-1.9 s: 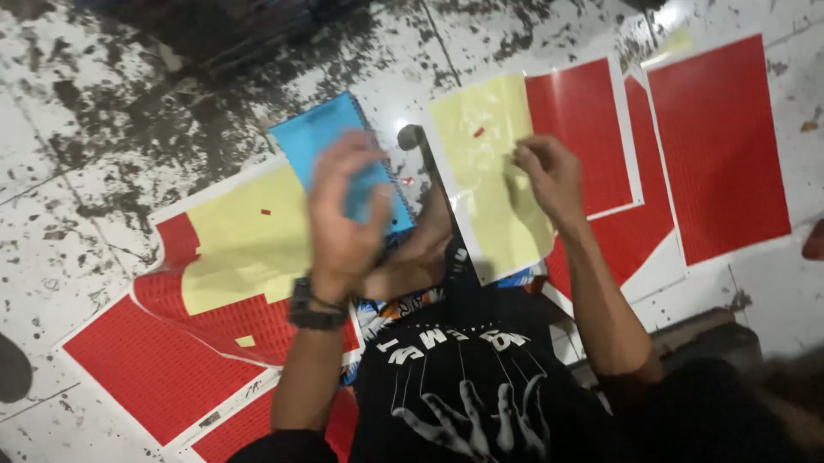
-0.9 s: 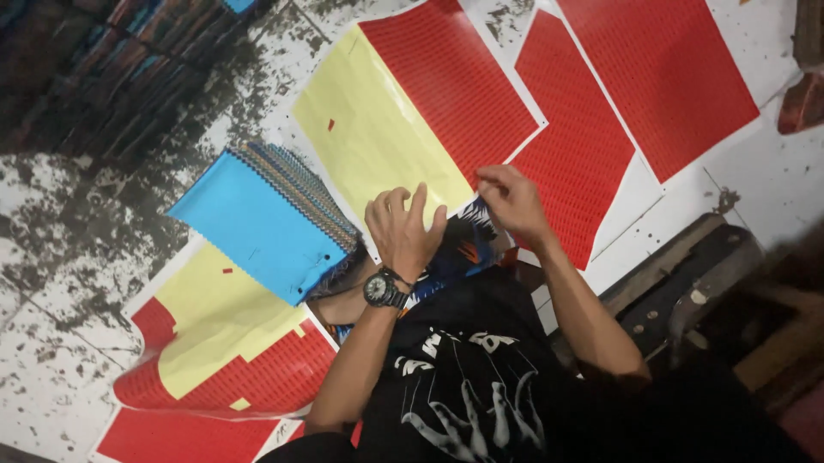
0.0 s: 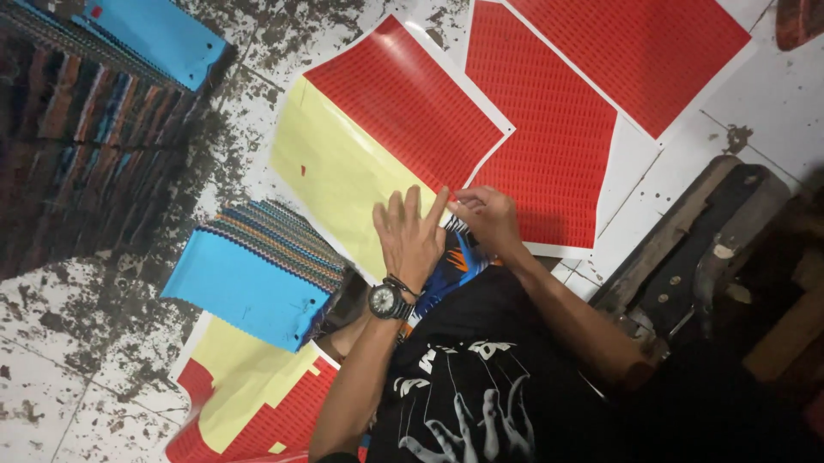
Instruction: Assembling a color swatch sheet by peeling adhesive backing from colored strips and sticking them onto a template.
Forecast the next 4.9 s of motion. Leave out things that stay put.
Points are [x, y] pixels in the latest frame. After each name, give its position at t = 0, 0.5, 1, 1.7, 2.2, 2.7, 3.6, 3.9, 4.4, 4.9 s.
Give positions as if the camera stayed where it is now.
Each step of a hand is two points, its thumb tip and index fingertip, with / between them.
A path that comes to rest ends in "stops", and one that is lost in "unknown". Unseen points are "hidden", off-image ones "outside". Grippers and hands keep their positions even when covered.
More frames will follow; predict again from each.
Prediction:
left hand: [433, 220]/[449, 185] [440, 222]/[442, 189] [449, 207]/[448, 199] [445, 202]/[413, 174] [439, 218]/[414, 177] [419, 206]/[358, 180] [428, 208]/[367, 173] [412, 205]/[368, 168] [421, 195]/[366, 163] [402, 189]/[342, 162]
right hand: [450, 209]/[456, 192] [450, 208]/[456, 199] [450, 211]/[458, 193] [454, 218]/[456, 183] [445, 209]/[449, 199] [437, 204]/[441, 191] [434, 223]/[426, 202] [421, 203]/[432, 189] [427, 199]/[436, 192] [428, 190]/[437, 175]

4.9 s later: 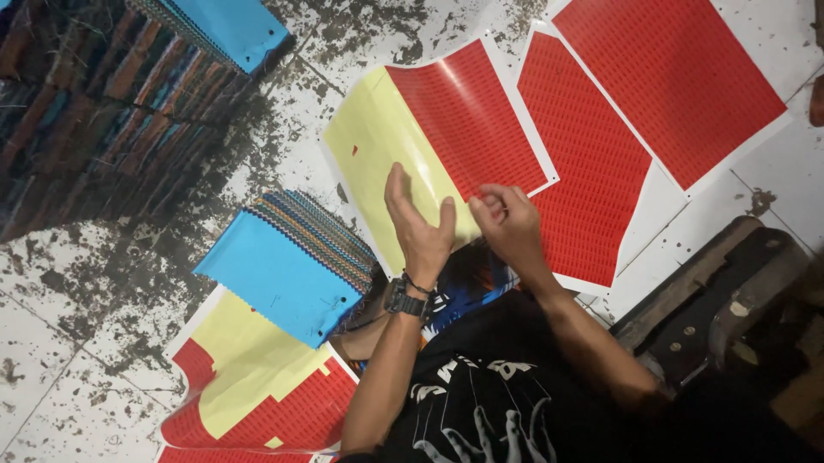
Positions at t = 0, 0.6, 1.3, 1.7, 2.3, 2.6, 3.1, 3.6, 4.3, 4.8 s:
blue fabric swatch book: [282, 273] [282, 273] [282, 273] [282, 273] [282, 273] [282, 273] [301, 288] [295, 296] [297, 296] [309, 280]
small red sticker: hidden hidden [383, 225] [296, 315] [231, 285] [234, 274] [221, 284] hidden hidden hidden
small red sticker: hidden hidden hidden hidden hidden hidden hidden hidden [229, 278] [248, 266]
small red sticker: hidden [419, 246] [376, 292] hidden hidden hidden hidden hidden hidden hidden
left hand: [452, 197]/[399, 163] [411, 191]/[385, 162] [349, 237]/[394, 215] [266, 331]/[300, 308] [247, 299]/[229, 287] [249, 295]/[234, 282] [246, 307]/[225, 284] [241, 303]/[195, 287] [234, 303]/[219, 290] [246, 296]/[235, 276]
right hand: [470, 204]/[481, 190] [462, 227]/[467, 217] [411, 219]/[403, 208] [316, 307]/[311, 305] [244, 282]/[242, 279] [246, 269]/[248, 268] [256, 242]/[231, 221] [242, 263]/[248, 264] [245, 270]/[244, 269] [261, 257]/[260, 246]

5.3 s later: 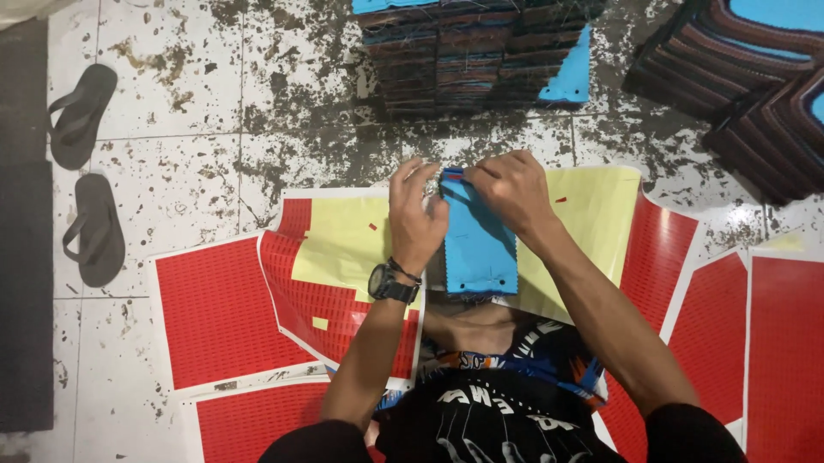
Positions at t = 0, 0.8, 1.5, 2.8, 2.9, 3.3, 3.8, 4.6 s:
left hand: [434, 198]/[438, 165] [438, 191]/[438, 165] [448, 203]/[459, 177] [451, 195]/[451, 188] [452, 196]/[451, 190] [451, 197]/[457, 178] [449, 198]/[451, 176] [448, 156]/[443, 143]
right hand: [471, 171]/[472, 175] [472, 182]/[466, 182] [477, 177]/[474, 157] [468, 183]/[463, 182] [467, 180]/[464, 181] [468, 179]/[469, 177] [472, 166]/[481, 176] [463, 210]/[458, 207]

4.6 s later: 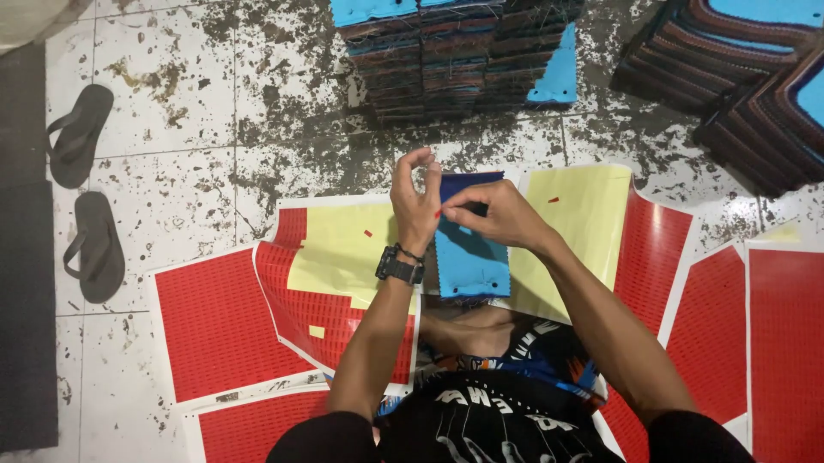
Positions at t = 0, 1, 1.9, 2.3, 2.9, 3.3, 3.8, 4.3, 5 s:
small red sticker: [438, 213] [445, 181] hidden hidden hidden hidden hidden hidden hidden
small red sticker: hidden hidden hidden [439, 213] [447, 184] [443, 183] [443, 184] hidden hidden
left hand: [435, 163]/[430, 151] [429, 202]/[439, 189] [406, 169]/[409, 153] [434, 157]/[442, 143] [436, 199]/[436, 197] [434, 203]/[441, 189] [435, 206]/[442, 188] [429, 192]/[440, 194] [420, 184]/[443, 190]
right hand: [452, 216]/[446, 213] [453, 186]/[455, 184] [462, 227]/[459, 220] [450, 216]/[446, 212] [458, 187]/[458, 188] [455, 186]/[458, 186] [462, 185]/[463, 179] [468, 224]/[463, 207] [480, 210]/[471, 189]

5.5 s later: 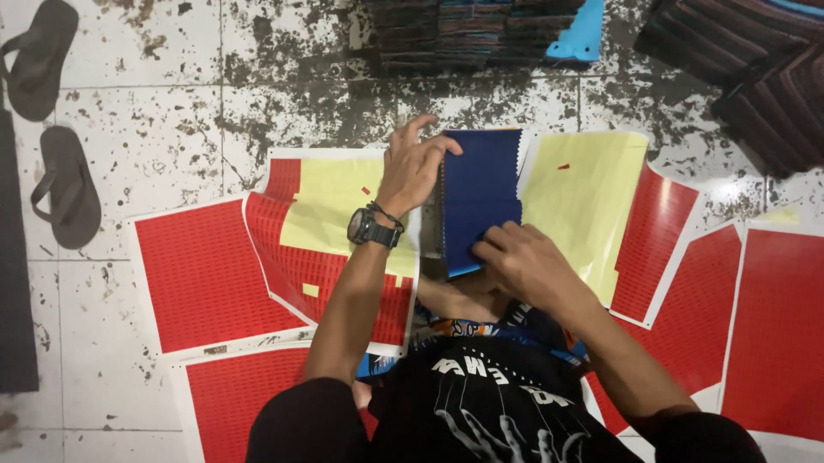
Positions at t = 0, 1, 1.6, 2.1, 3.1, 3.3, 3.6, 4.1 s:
yellow and red sticker sheet: [623, 221] [623, 221] [623, 221] [599, 215] [599, 210] [602, 213] stops
blue fabric swatch book: [482, 202] [488, 207] [563, 201] stops
left hand: [435, 146]/[459, 151] [438, 152]/[454, 152] [554, 200]/[573, 196] [575, 277]/[594, 255] [569, 276]/[592, 257] [578, 274]/[586, 255] [579, 260]/[576, 257] [571, 277]/[603, 248]
right hand: [492, 260]/[487, 255] [477, 287]/[469, 278] [575, 246]/[574, 225] [562, 273]/[576, 271] [566, 268]/[574, 263] [567, 270]/[579, 264] [576, 268]/[587, 264] [569, 271]/[573, 264]

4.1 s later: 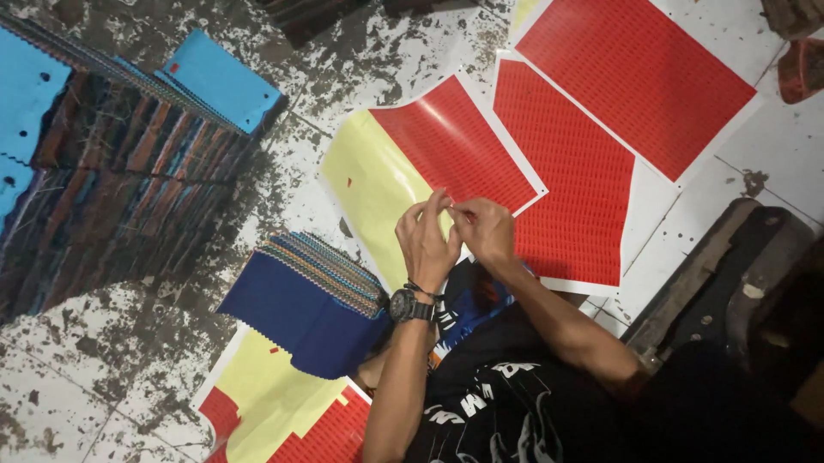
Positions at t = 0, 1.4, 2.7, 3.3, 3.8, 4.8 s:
yellow and red sticker sheet: [417, 174] [415, 178] [413, 180] [418, 175] [410, 175] [413, 196]
left hand: [456, 229]/[444, 189] [446, 227]/[403, 185] [436, 224]/[402, 182] [391, 197]/[370, 180] [430, 217]/[388, 184] [266, 302]/[306, 271]
right hand: [458, 216]/[454, 208] [442, 215]/[450, 201] [441, 211]/[444, 204] [432, 219]/[442, 194] [434, 204]/[438, 198] [339, 263]/[327, 259]

